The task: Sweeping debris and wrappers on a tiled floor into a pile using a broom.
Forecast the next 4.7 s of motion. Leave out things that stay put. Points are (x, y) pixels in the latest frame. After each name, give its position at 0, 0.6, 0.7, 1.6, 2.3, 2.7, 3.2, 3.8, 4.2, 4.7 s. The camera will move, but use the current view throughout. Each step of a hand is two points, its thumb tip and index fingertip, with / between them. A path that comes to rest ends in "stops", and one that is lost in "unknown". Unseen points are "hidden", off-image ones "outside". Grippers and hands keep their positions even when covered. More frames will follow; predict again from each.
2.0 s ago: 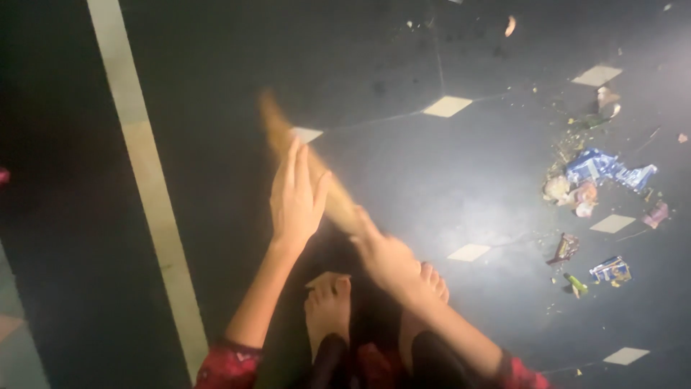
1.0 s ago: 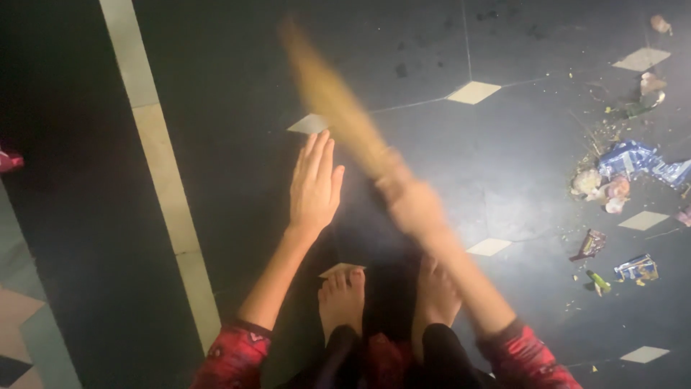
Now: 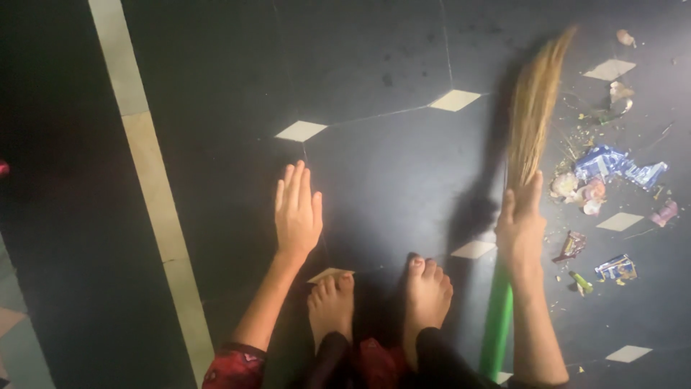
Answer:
grass broom with green handle: (523, 189) (457, 195) (515, 192) (504, 181) (430, 161) (350, 171) (361, 153) (491, 105) (332, 106) (373, 62)
left hand: (317, 192)/(305, 170) (299, 202)/(282, 180) (296, 203)/(279, 182) (338, 176)/(311, 142) (313, 168)/(303, 136) (320, 158)/(320, 127) (321, 122)/(304, 86) (360, 126)/(347, 91) (312, 100)/(290, 52) (313, 67)/(289, 27)
right hand: (509, 192)/(540, 171) (452, 209)/(465, 190) (499, 199)/(527, 178) (483, 189)/(512, 164) (420, 166)/(437, 134) (352, 184)/(350, 157) (362, 172)/(377, 141) (477, 112)/(514, 79) (339, 125)/(344, 91) (369, 74)/(382, 41)

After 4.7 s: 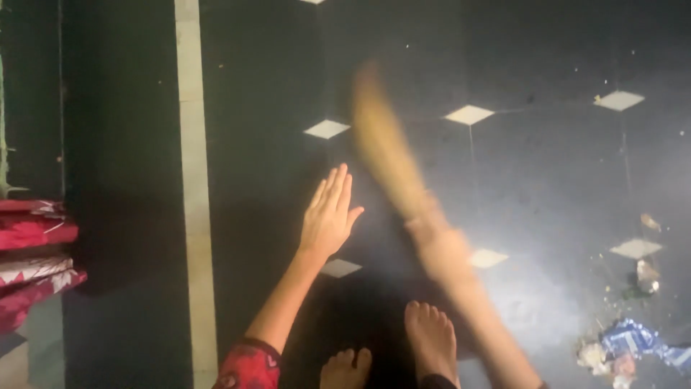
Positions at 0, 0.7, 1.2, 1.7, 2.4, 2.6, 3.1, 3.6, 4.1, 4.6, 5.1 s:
grass broom with green handle: (419, 211) (493, 159) (414, 176) (376, 161) (476, 135) (423, 149) (540, 177) (495, 183) (398, 196) (421, 156) (462, 129)
left hand: (363, 209)/(347, 175) (385, 190)/(378, 162) (380, 172)/(370, 139) (370, 150)/(353, 113) (349, 151)/(333, 126) (351, 145)/(333, 122) (350, 144)/(334, 126) (358, 170)/(352, 133) (353, 172)/(348, 137) (350, 173)/(346, 134) (315, 154)/(324, 114)
right hand: (414, 222)/(429, 194) (483, 165)/(506, 137) (412, 186)/(421, 158) (373, 179)/(381, 159) (464, 138)/(493, 124) (413, 151)/(432, 132) (526, 175)/(552, 165) (481, 189)/(490, 184) (398, 202)/(412, 182) (411, 167)/(431, 141) (448, 132)/(467, 121)

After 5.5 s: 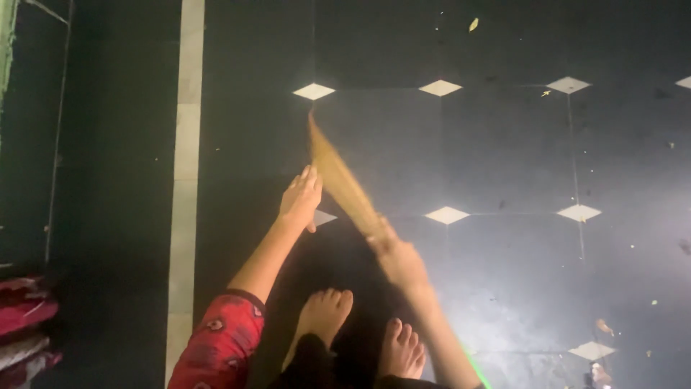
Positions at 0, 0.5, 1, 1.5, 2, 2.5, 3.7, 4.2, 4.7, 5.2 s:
grass broom with green handle: (374, 230) (381, 211) (456, 187) (370, 158) (374, 160) (457, 147) (365, 177) (425, 172) (433, 172) (361, 192)
small pale green leaf scrap: (474, 24) (474, 24) (474, 24) (474, 24) (474, 24) (548, 31) hidden (654, 28) stops
left hand: (309, 229)/(317, 175) (315, 193)/(318, 152) (316, 215)/(328, 153) (323, 192)/(329, 132) (325, 192)/(329, 133) (324, 192)/(322, 134) (331, 194)/(322, 148) (331, 191)/(326, 136) (326, 199)/(313, 145) (324, 199)/(312, 150)
right hand: (371, 240)/(381, 220) (376, 217)/(391, 197) (443, 185)/(468, 174) (365, 160)/(380, 142) (368, 166)/(385, 148) (448, 147)/(471, 137) (362, 181)/(374, 166) (418, 180)/(432, 169) (425, 179)/(443, 166) (362, 198)/(372, 177)

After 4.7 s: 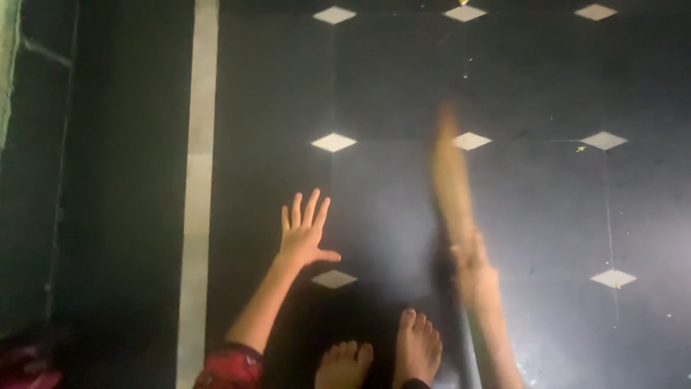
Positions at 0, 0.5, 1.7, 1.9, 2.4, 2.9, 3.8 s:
grass broom with green handle: (464, 240) (381, 260) (456, 217) (461, 217) (470, 214) (465, 222) (435, 199)
left hand: (338, 262)/(325, 199) (336, 260)/(322, 203) (330, 232)/(332, 186) (328, 230)/(338, 184) (339, 229)/(362, 152) (363, 233)/(365, 150) (344, 174)/(334, 125)
right hand: (455, 250)/(475, 232) (382, 270)/(393, 242) (451, 211)/(470, 196) (458, 213)/(470, 195) (466, 213)/(467, 199) (459, 223)/(477, 210) (431, 201)/(433, 211)

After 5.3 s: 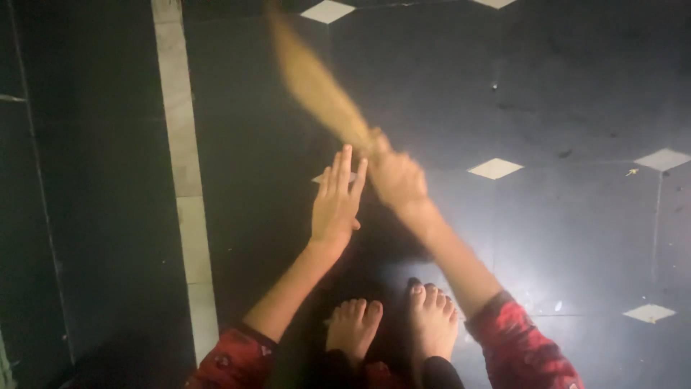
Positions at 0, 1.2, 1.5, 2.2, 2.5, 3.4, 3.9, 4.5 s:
grass broom with green handle: (367, 146) (536, 204) (401, 228) (387, 231) (529, 211) (574, 263) (380, 247) (397, 239)
left hand: (357, 215)/(362, 158) (362, 221)/(359, 165) (367, 225)/(337, 177) (362, 216)/(356, 176) (368, 224)/(356, 174) (370, 192)/(355, 159) (339, 181)/(313, 153) (351, 188)/(346, 145)
right hand: (368, 154)/(381, 131) (526, 207)/(517, 217) (401, 241)/(418, 215) (388, 234)/(404, 210) (517, 213)/(540, 205) (564, 266)/(563, 265) (392, 268)/(392, 250) (398, 247)/(413, 222)

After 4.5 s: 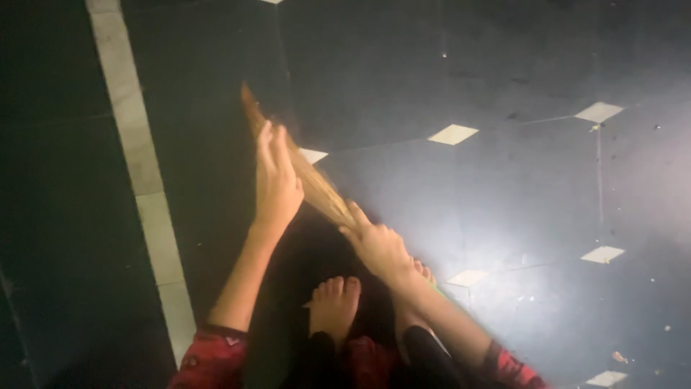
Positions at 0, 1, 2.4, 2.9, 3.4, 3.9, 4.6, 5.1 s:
grass broom with green handle: (345, 218) (430, 146) (458, 177) (362, 123) (219, 34) outside (288, 75) (427, 115)
left hand: (292, 172)/(279, 127) (320, 183)/(299, 107) (294, 186)/(276, 117) (296, 183)/(283, 118) (130, 108)/(62, 60) (69, 56)/(37, 46) (107, 78)/(79, 52) (266, 149)/(272, 108)
right hand: (347, 226)/(360, 200) (423, 145)/(432, 140) (449, 178)/(470, 166) (347, 128)/(377, 98) (206, 47)/(233, 10) outside (285, 81)/(291, 56) (420, 130)/(424, 134)

